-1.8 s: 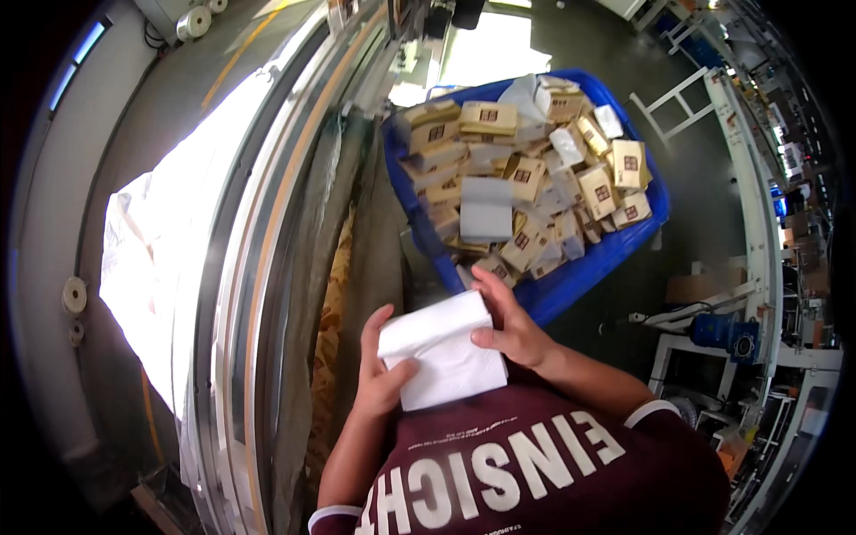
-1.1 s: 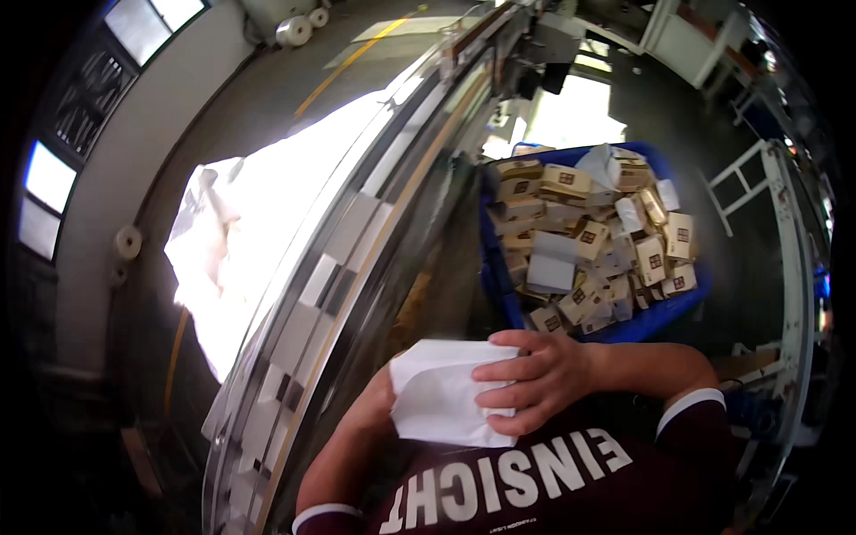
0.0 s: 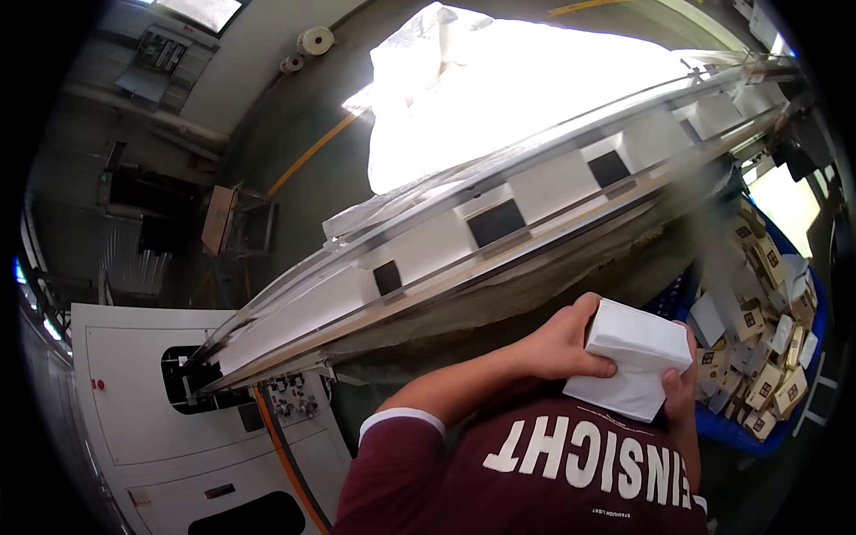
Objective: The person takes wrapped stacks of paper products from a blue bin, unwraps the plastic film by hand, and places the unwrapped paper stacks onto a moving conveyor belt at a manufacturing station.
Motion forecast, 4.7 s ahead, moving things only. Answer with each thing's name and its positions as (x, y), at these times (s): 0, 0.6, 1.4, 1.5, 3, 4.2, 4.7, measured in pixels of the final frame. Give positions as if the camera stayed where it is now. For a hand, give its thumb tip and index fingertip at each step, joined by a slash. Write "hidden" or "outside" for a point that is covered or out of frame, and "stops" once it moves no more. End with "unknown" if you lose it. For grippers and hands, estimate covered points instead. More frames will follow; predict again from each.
white tissue stack: (631, 358) (246, 322) hidden hidden hidden hidden hidden
white tissue stack: hidden hidden hidden hidden (693, 368) (657, 326) (555, 324)
gold printed plastic wrapper: hidden hidden hidden hidden (690, 374) (776, 322) hidden
left hand: (611, 372)/(610, 315) (218, 327)/(233, 321) (368, 295)/(367, 284) (371, 284)/(379, 274) (695, 388)/(699, 336) (633, 354)/(642, 302) (531, 332)/(537, 294)
right hand: (673, 375)/(670, 321) (662, 370)/(667, 346) (684, 409)/(692, 393) (690, 412)/(698, 397) (705, 370)/(711, 345) (778, 308)/(785, 303) (573, 299)/(571, 289)

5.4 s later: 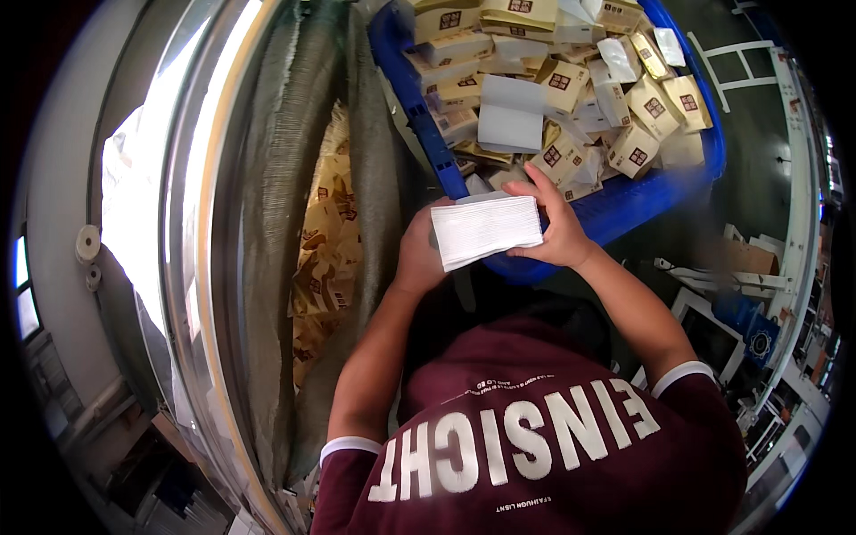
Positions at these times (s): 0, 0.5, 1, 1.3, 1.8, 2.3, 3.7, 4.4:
white tissue stack: (486, 230) (472, 246) (320, 266) (422, 244) (461, 263) (479, 258) (483, 223) (495, 302)
loose white tissue sheets: (511, 114) (511, 114) (511, 114) (511, 114) (511, 114) (502, 132) (517, 259) (495, 307)
left hand: (473, 242)/(448, 203) (464, 252)/(435, 215) (261, 267)/(269, 236) (397, 285)/(391, 231) (421, 261)/(419, 249) (450, 247)/(443, 236) (482, 235)/(461, 203) (471, 326)/(444, 255)
right hand: (509, 255)/(524, 164) (504, 241)/(498, 202) (513, 246)/(506, 205) (548, 189)/(546, 184) (525, 93)/(531, 76) (520, 114)/(519, 116) (568, 281)/(570, 276) (517, 299)/(531, 225)

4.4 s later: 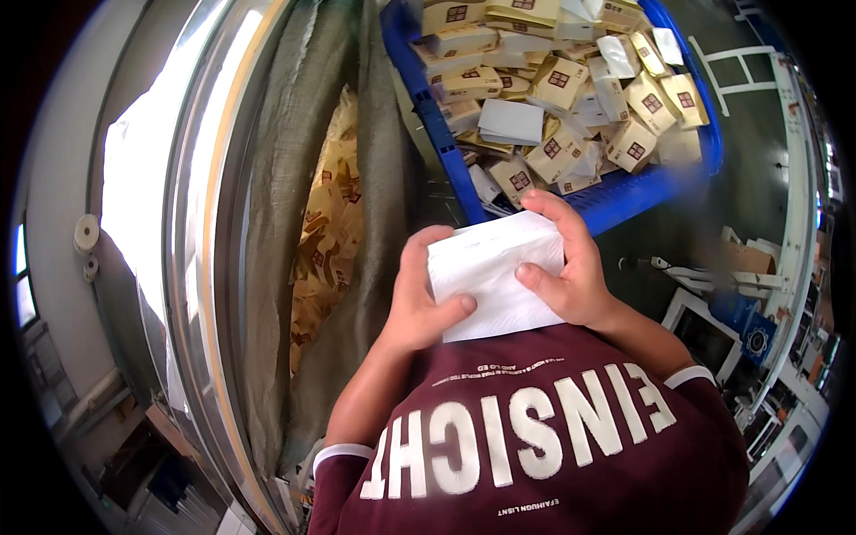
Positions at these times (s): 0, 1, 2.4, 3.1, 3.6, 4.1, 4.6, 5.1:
white tissue stack: (496, 276) (469, 247) (175, 301) hidden hidden hidden hidden hidden
white tissue stack: (607, 94) (607, 94) (607, 94) (607, 94) (542, 176) (472, 341) (341, 244) (456, 162)
gold printed plastic wrapper: (607, 94) (607, 94) (607, 94) (607, 94) (544, 183) (485, 301) (339, 259) (247, 278)
left hand: (473, 299)/(445, 232) (460, 277)/(401, 204) (158, 364)/(168, 305) (137, 297)/(136, 285) (513, 208)/(474, 149) (457, 392)/(438, 337) (281, 258)/(278, 221) (206, 338)/(207, 329)
right hand: (518, 272)/(531, 200) (501, 247)/(499, 204) (515, 198)/(519, 159) (606, 114)/(625, 105) (602, 164)/(593, 140) (433, 177)/(433, 177) (368, 307)/(344, 187) (490, 194)/(450, 146)

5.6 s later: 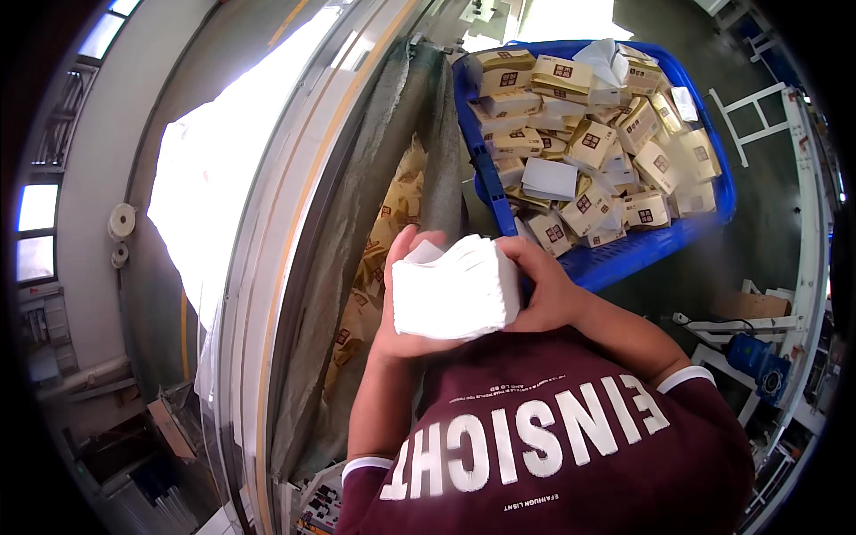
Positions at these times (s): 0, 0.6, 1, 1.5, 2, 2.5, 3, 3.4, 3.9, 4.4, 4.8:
white tissue stack: (455, 288) (516, 227) (501, 288) (516, 284) (518, 285) (527, 278) (520, 265) (529, 282) (524, 288) (512, 289) (512, 281)
loose white tissue sheets: (548, 179) (548, 179) (548, 179) (537, 180) (542, 182) (554, 193) (526, 251) (543, 290) (529, 299) (515, 296) (515, 286)
left hand: (470, 340)/(414, 226) (445, 268)/(488, 215) (478, 280)/(484, 268) (504, 293)/(478, 262) (498, 283)/(475, 259) (506, 272)/(485, 240) (503, 270)/(470, 222) (501, 299)/(488, 251) (490, 271)/(483, 247) (481, 284)/(473, 244) (484, 267)/(464, 240)
right hand: (494, 325)/(485, 248) (549, 220)/(551, 185) (572, 199)/(572, 194) (552, 169)/(550, 169) (560, 175)/(558, 173) (598, 219)/(603, 207) (569, 269)/(570, 259) (556, 272)/(553, 247) (544, 286)/(549, 263) (587, 224)/(556, 221) (533, 286)/(548, 217)

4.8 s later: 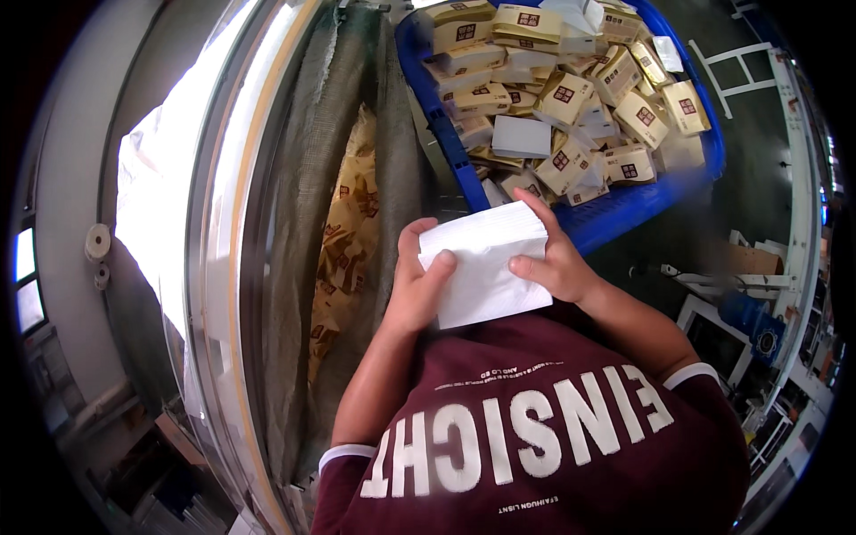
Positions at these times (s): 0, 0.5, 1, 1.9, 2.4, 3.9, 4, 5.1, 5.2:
white tissue stack: (486, 263) (467, 276) (449, 327) (307, 403) (240, 483) hidden hidden hidden hidden
white tissue stack: (564, 99) (564, 99) (564, 99) hidden hidden (575, 98) (574, 99) (421, 364) (417, 388)
gold printed plastic wrapper: (564, 99) (564, 99) (564, 99) hidden hidden (569, 100) (568, 102) (448, 322) (445, 344)
loose white tissue sheets: (488, 270) (464, 279) (433, 243) (243, 482) (97, 273) hidden hidden hidden hidden
left hand: (451, 253)/(428, 219) (398, 262)/(444, 218) (366, 326)/(438, 235) (288, 437)/(270, 374) (248, 526)/(231, 495) (461, 312)/(457, 290) (464, 314)/(460, 293) (430, 326)/(449, 244) (435, 347)/(461, 257)
right hand: (509, 268)/(522, 187) (521, 307)/(515, 319) (515, 198)/(514, 128) (343, 470)/(283, 454) (87, 297)/(74, 292) (564, 107)/(577, 115) (562, 106)/(573, 114) (493, 241)/(438, 248) (491, 280)/(440, 260)

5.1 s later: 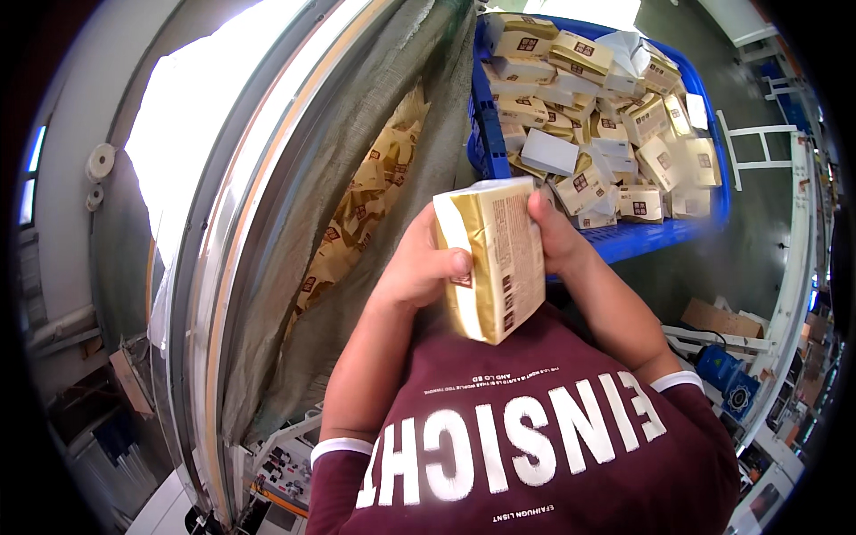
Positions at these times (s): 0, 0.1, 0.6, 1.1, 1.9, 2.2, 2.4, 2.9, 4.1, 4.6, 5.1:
white tissue stack: (491, 258) (486, 277) (519, 176) (407, 237) (475, 222) (513, 245) (503, 245) (504, 238) (513, 249) (529, 206) (506, 255)
gold printed plastic wrapper: (491, 258) (486, 277) (523, 181) (534, 117) (388, 175) stops
loose white tissue sheets: (550, 152) (550, 152) (550, 152) (550, 152) (550, 152) (550, 152) (550, 152) (541, 158) (564, 137) (551, 217) (505, 267)
left hand: (472, 258)/(487, 205) (477, 277)/(499, 217) (550, 233)/(531, 235) (389, 271)/(391, 216) (458, 263)/(423, 209) (492, 266)/(480, 225) (495, 255)/(470, 227) (498, 251)/(463, 231) (498, 250)/(485, 227) (518, 214)/(502, 189) (474, 244)/(465, 206)
right hand: (537, 203)/(475, 208) (530, 235)/(477, 217) (526, 186)/(548, 155) (519, 96)/(518, 78) (513, 252)/(496, 179) (572, 245)/(559, 213) (575, 161)/(575, 158) (559, 152)/(560, 149) (590, 150)/(595, 148) (589, 244)/(601, 243) (531, 244)/(528, 223)

